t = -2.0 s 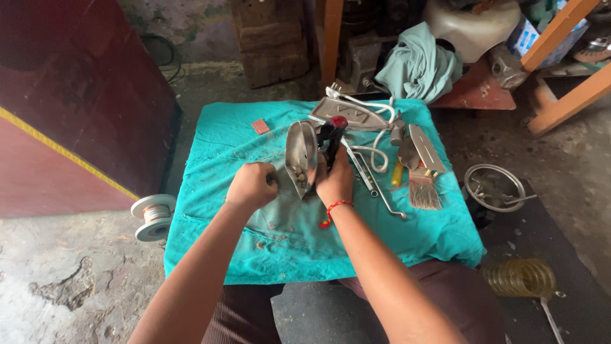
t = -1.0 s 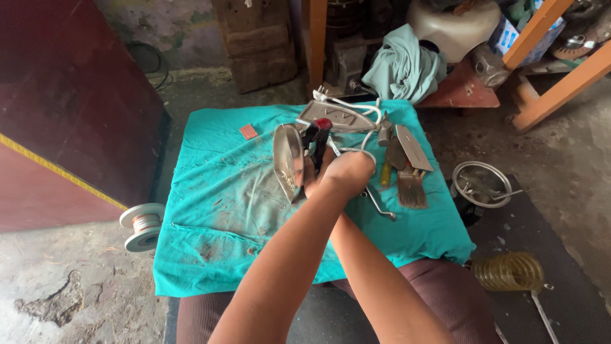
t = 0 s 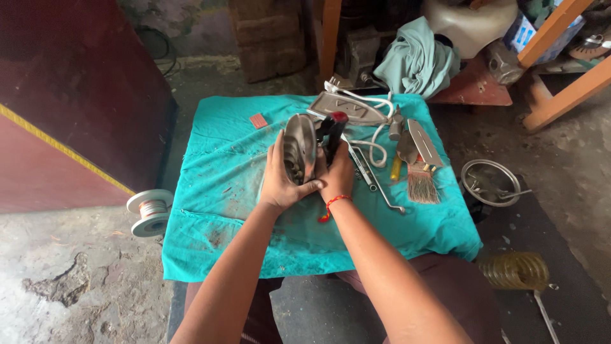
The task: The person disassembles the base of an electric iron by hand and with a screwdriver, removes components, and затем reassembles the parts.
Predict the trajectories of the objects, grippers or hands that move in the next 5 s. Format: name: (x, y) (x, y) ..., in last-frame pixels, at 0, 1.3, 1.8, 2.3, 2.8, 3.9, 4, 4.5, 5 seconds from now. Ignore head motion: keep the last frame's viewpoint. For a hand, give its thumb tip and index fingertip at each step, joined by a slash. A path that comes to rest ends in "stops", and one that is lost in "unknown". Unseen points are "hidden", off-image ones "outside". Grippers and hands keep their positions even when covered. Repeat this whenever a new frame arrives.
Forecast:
metal iron shell with black handle: (306, 150) (325, 161) (336, 153) (306, 132) stops
chrome ring spanner: (360, 164) (360, 164) (360, 164) (360, 164) (350, 166) (299, 178) (299, 184) (292, 211) (297, 190)
left hand: (324, 187)/(280, 131) (317, 194)/(289, 143) (325, 194)/(291, 137) (309, 171)/(268, 139) (307, 175)/(266, 140) (287, 173)/(272, 145) (288, 172)/(272, 152) (290, 172)/(280, 148) (294, 172)/(280, 152)
right hand: (318, 148)/(332, 142) (354, 146)/(343, 142) (346, 150)/(354, 140) (316, 160)/(320, 145) (346, 154)/(351, 145) (314, 157)/(324, 167) (307, 162)/(321, 169) (304, 173)/(309, 190) (304, 166)/(313, 185)

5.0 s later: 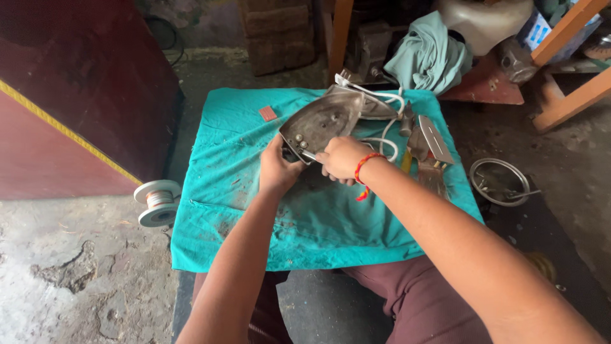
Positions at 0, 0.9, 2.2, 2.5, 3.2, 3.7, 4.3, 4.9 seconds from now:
chrome ring spanner: (336, 168) (340, 156) (336, 145) (323, 108) (300, 150) (299, 151) (303, 150) (299, 147)
right hand: (317, 155)/(325, 175) (327, 140)/(335, 155) (319, 149)/(337, 149) (316, 122)/(330, 122) (308, 152)/(300, 150) stops

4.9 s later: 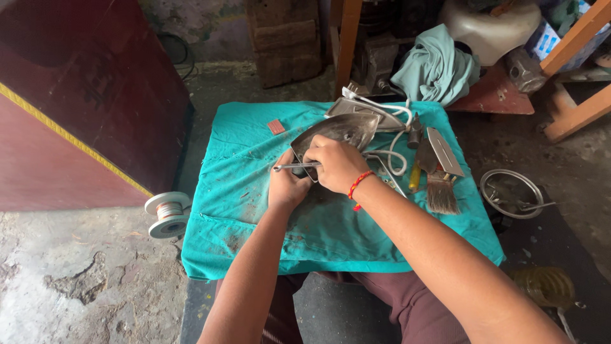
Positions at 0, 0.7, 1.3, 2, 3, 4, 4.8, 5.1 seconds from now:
chrome ring spanner: (305, 165) (308, 161) (310, 168) (309, 160) (309, 164) (310, 165) (342, 154) (395, 179)
right hand: (318, 164)/(308, 163) (318, 165)/(311, 161) (316, 169)/(311, 165) (314, 167)/(312, 159) (315, 164)/(308, 162) (312, 164)/(308, 163) (343, 162)/(344, 152) (393, 188)/(392, 178)

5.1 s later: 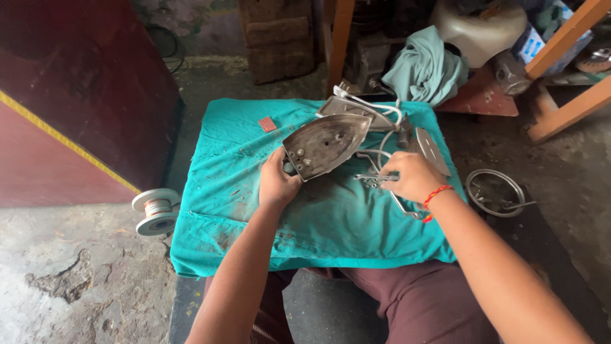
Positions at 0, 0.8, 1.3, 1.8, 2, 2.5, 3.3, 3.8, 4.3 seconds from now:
chrome ring spanner: (384, 178) (300, 148) (319, 164) (321, 181) (317, 184) (325, 175) (309, 125) (322, 172) (313, 194)
right hand: (382, 186)/(381, 177) (292, 157)/(298, 149) (309, 156)/(315, 172) (304, 161)/(310, 179) (301, 164)/(307, 183) (307, 160)/(324, 183) (301, 136)/(308, 134) (310, 159)/(313, 171) (301, 170)/(302, 186)

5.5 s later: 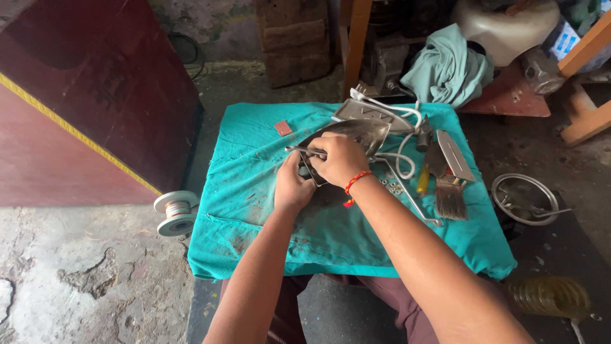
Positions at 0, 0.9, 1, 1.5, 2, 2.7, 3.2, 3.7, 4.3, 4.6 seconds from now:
metal iron shell with black handle: (344, 144) (344, 142) (343, 142) (341, 145) (339, 143) (331, 153) stops
chrome ring spanner: (315, 152) (313, 155) (313, 156) (338, 171) (328, 193) (340, 147) (338, 147) (332, 140) (298, 113) (319, 96)
right hand: (313, 157)/(310, 154) (313, 157)/(308, 152) (313, 156)/(307, 151) (324, 162)/(330, 168) (314, 171)/(321, 174) (323, 152)/(331, 149) (327, 147)/(334, 150) (322, 147)/(331, 142) (301, 140)/(305, 135) (315, 114)/(328, 110)

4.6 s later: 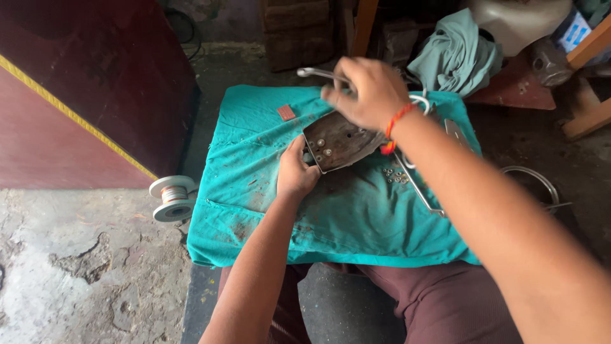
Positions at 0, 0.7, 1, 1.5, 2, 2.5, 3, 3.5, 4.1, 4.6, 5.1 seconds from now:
metal iron shell with black handle: (344, 140) (352, 128) (351, 127) (351, 134) (347, 136) (353, 134) stops
chrome ring spanner: (332, 76) (314, 139) (316, 145) (317, 147) (314, 152) (321, 148) stops
left hand: (314, 164)/(310, 144) (317, 162)/(313, 142) (325, 155)/(311, 146) (318, 162)/(310, 148) (317, 165)/(310, 141) (320, 161)/(314, 143) (326, 160)/(314, 148) (326, 158)/(317, 145) (320, 162)/(313, 145) stops
right hand: (327, 96)/(341, 92) (320, 141)/(312, 136) (320, 143)/(315, 135) (318, 147)/(315, 142) (312, 151)/(314, 144) (319, 147)/(318, 137) (321, 145)/(319, 139) (322, 146)/(318, 139) (321, 144)/(317, 136) (322, 148)/(317, 141) (321, 146)/(313, 137)

